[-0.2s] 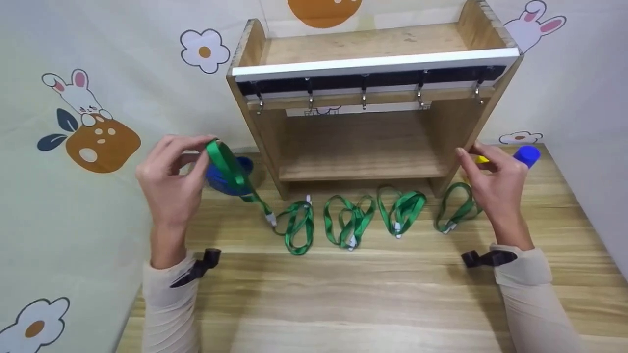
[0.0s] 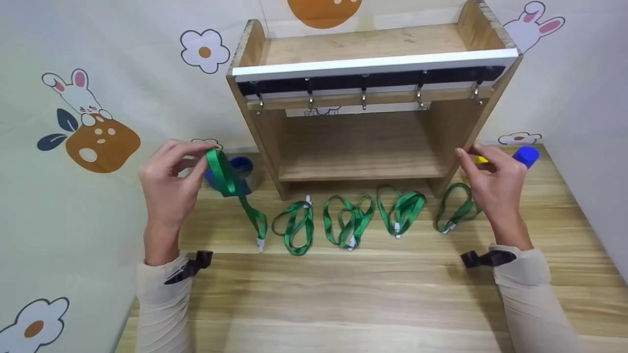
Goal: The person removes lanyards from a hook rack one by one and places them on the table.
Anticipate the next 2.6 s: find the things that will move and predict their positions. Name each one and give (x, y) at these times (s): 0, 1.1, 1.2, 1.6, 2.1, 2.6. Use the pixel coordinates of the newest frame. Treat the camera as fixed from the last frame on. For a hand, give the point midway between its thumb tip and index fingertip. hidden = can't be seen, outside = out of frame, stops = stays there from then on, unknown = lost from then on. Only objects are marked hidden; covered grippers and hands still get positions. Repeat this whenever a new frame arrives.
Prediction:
green lanyard with white clip: (235, 192) (252, 207) (252, 204) (252, 215) (260, 224) (265, 222)
left hand: (209, 153) (232, 190) (229, 186) (228, 195) (251, 211) (270, 223)

